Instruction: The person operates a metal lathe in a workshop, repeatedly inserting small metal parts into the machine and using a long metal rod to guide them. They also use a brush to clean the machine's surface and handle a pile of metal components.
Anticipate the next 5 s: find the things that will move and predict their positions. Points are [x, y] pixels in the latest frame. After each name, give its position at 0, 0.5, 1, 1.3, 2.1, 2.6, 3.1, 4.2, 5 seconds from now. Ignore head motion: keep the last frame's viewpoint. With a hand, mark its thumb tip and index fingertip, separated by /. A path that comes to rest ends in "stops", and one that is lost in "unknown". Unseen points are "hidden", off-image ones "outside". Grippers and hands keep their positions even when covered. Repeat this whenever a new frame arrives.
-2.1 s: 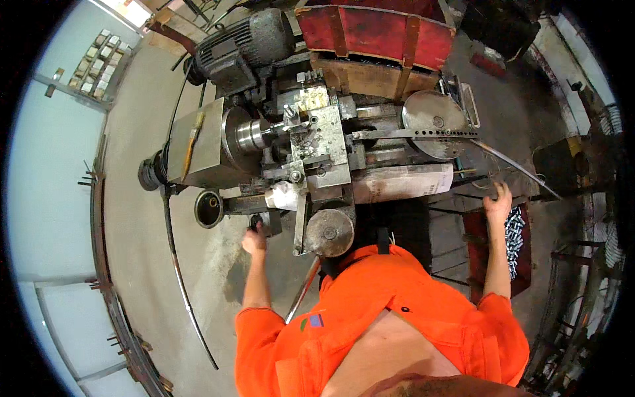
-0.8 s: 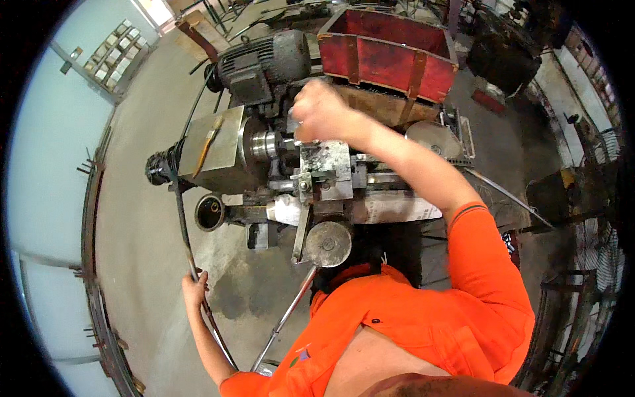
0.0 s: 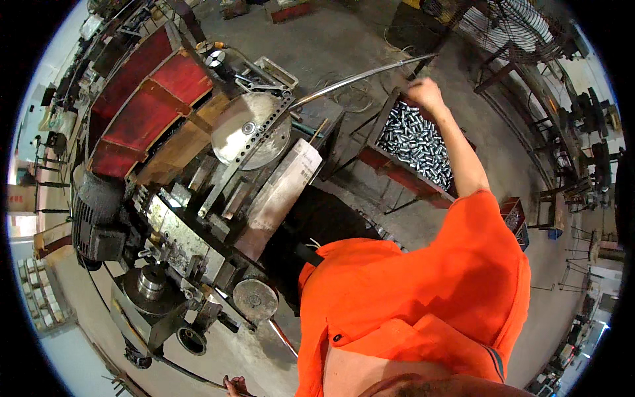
long curved clamping lever: [201, 378] [199, 377] hidden hidden [205, 380] [219, 379] [220, 376] [224, 378] [217, 391]
small metal pin: hidden hidden hidden [404, 114] [394, 107] [402, 114] [230, 182] [154, 264] [154, 264]
right hand: [410, 91]/[410, 88] [399, 128]/[402, 119] [406, 134]/[406, 129] [405, 128]/[403, 121] [392, 119]/[392, 120] [398, 110]/[398, 112] [259, 170]/[245, 180] [166, 269]/[160, 258] [164, 266]/[159, 258]

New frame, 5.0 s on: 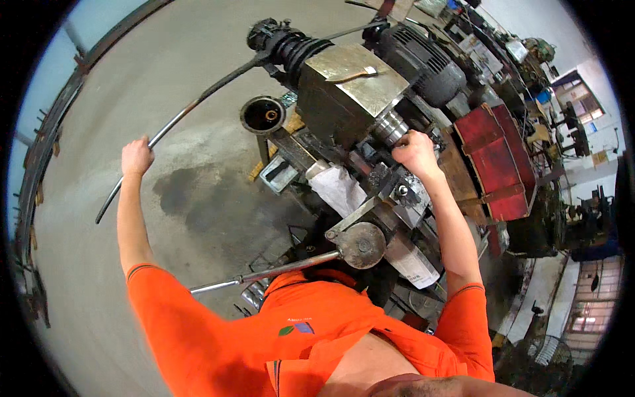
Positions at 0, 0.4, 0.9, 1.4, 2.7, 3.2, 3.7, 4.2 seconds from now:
long curved clamping lever: [177, 119] [178, 138] [178, 138] [178, 138] [178, 138] [178, 138] [178, 138] [193, 147]
shiny steel feed lever: [470, 316] [470, 316] [479, 288] [455, 319] [467, 313] [473, 314] stops
short black switch handle: [275, 173] [275, 173] [272, 163] [259, 162] [262, 161] [273, 170] stops
lathe carriage with tool posts: [412, 191] [412, 191] [412, 191] [412, 191] [397, 175] [411, 178] stops
small metal pin: [403, 140] [403, 139] [403, 139] [403, 139] [403, 139] [403, 139] [403, 139] [388, 130]
left hand: [145, 150]/[143, 146] [254, 166]/[247, 161] [265, 165]/[267, 163] [219, 194]/[218, 187] [248, 168]/[246, 157] [275, 172]/[260, 173] [250, 156]/[249, 148] [187, 155]/[181, 170]
right hand: [398, 150]/[402, 145] [453, 199]/[450, 186] [474, 285]/[482, 274] [455, 321]/[458, 321] [463, 314]/[471, 310] [442, 312]/[451, 308] [440, 201]/[449, 184] [388, 151]/[388, 144]

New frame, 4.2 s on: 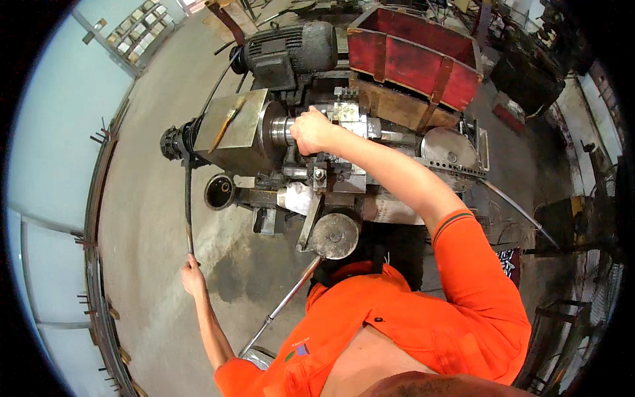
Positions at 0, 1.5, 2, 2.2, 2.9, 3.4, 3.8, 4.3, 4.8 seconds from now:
long curved clamping lever: [190, 248] [187, 215] [185, 219] [183, 221] [193, 235] [198, 239] [199, 236] [205, 249] [208, 265]
small metal pin: hidden hidden hidden [507, 252] [502, 259] [514, 257] [399, 149] [317, 123] [314, 117]
left hand: [192, 255]/[196, 267] [195, 237]/[198, 236] [196, 239]/[198, 239] [194, 240]/[198, 239] [200, 244]/[202, 244] [207, 243]/[209, 243] [208, 244]/[207, 244] [215, 270]/[208, 272] [218, 294]/[214, 295]
right hand: [308, 146]/[306, 139] [498, 260]/[504, 257] [496, 260]/[504, 256] [498, 256]/[505, 252] [502, 253]/[505, 252] [510, 256]/[514, 257] [409, 169]/[399, 153] [318, 140]/[321, 132] [311, 132]/[310, 124]

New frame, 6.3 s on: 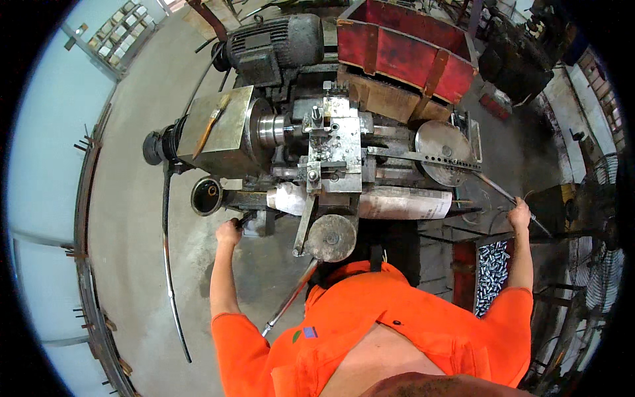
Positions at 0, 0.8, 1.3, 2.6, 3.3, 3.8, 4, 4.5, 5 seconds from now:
long curved clamping lever: [167, 258] [167, 258] [167, 258] [165, 246] [185, 249] [178, 244] [170, 220] [172, 224] [184, 240]
shiny steel feed lever: [516, 202] [474, 246] [495, 233] [517, 206] stops
small metal pin: [290, 129] [290, 129] [290, 129] [289, 126] [315, 93] hidden hidden hidden hidden
left hand: [240, 229]/[236, 222] [242, 264]/[243, 255] [239, 251]/[238, 245] [163, 233]/[159, 226] [200, 262]/[196, 265] [190, 249]/[190, 247] [182, 234]/[184, 229] [183, 233]/[187, 229] [191, 239]/[193, 237]
right hand: [510, 210]/[515, 198] [469, 266]/[474, 262] [496, 241]/[501, 239] [305, 147]/[303, 137] [329, 112]/[335, 104] [456, 111]/[455, 89] [518, 233]/[519, 230] [488, 249]/[490, 250] [496, 251]/[497, 251]

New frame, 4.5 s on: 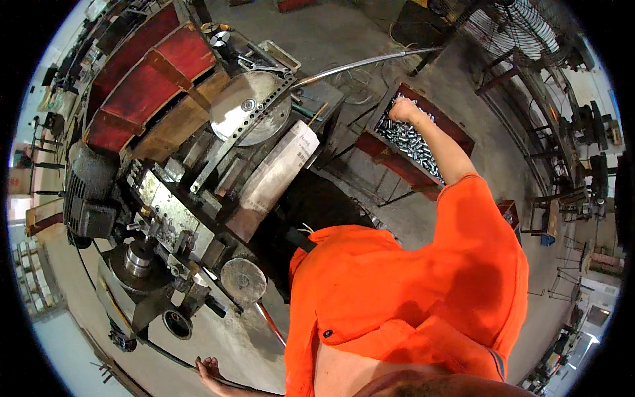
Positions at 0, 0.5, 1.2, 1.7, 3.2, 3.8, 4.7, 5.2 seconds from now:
long curved clamping lever: [187, 365] [202, 366] outside outside [206, 384] [215, 383] stops
shiny steel feed lever: [367, 62] [367, 62] [367, 62] [367, 62] [367, 62] [367, 62] [378, 129] [370, 137]
steel disc with perforated link bar: [250, 107] [250, 107] [250, 107] [250, 107] [250, 107] [250, 107] [266, 95] [263, 97]
small metal pin: [395, 103] [404, 104] [212, 233] [200, 246] [151, 214] [152, 232] stops
left hand: [196, 362]/[197, 356] [203, 361]/[204, 356] [190, 271]/[212, 265] [197, 284]/[199, 281] outside [225, 302]/[215, 304] [265, 337]/[262, 336] [253, 330]/[249, 328]
right hand: [393, 113]/[396, 111] [403, 105]/[405, 105] [239, 262]/[210, 271] [217, 275]/[205, 274] [162, 240]/[153, 239] [252, 114]/[232, 107] [393, 144]/[395, 137] [388, 155]/[389, 145]

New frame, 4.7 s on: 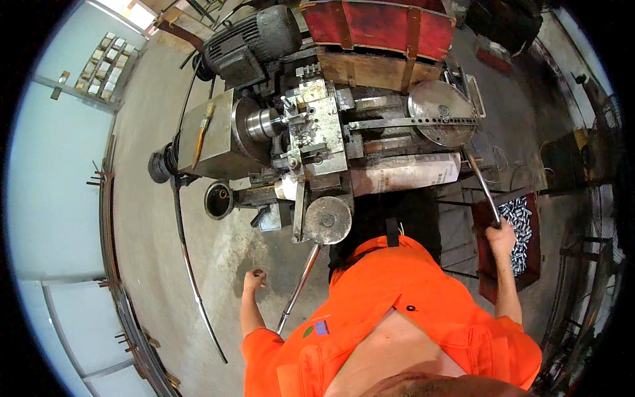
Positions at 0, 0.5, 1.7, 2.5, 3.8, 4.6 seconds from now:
long curved clamping lever: [189, 266] [189, 266] [189, 266] [197, 256] [200, 246] [185, 231]
shiny steel feed lever: [493, 208] [486, 209] [525, 157] stops
small metal pin: [278, 120] [278, 120] [278, 120] [265, 124] hidden hidden
left hand: [264, 273]/[262, 270] [263, 260]/[261, 256] [268, 218]/[260, 220] [207, 266]/[207, 275] [211, 251]/[211, 252] [202, 246]/[204, 245]
right hand: [493, 228]/[498, 225] [485, 232]/[491, 226] [469, 131]/[468, 112] [279, 139]/[275, 130] [379, 36]/[370, 15] [509, 222]/[511, 214]

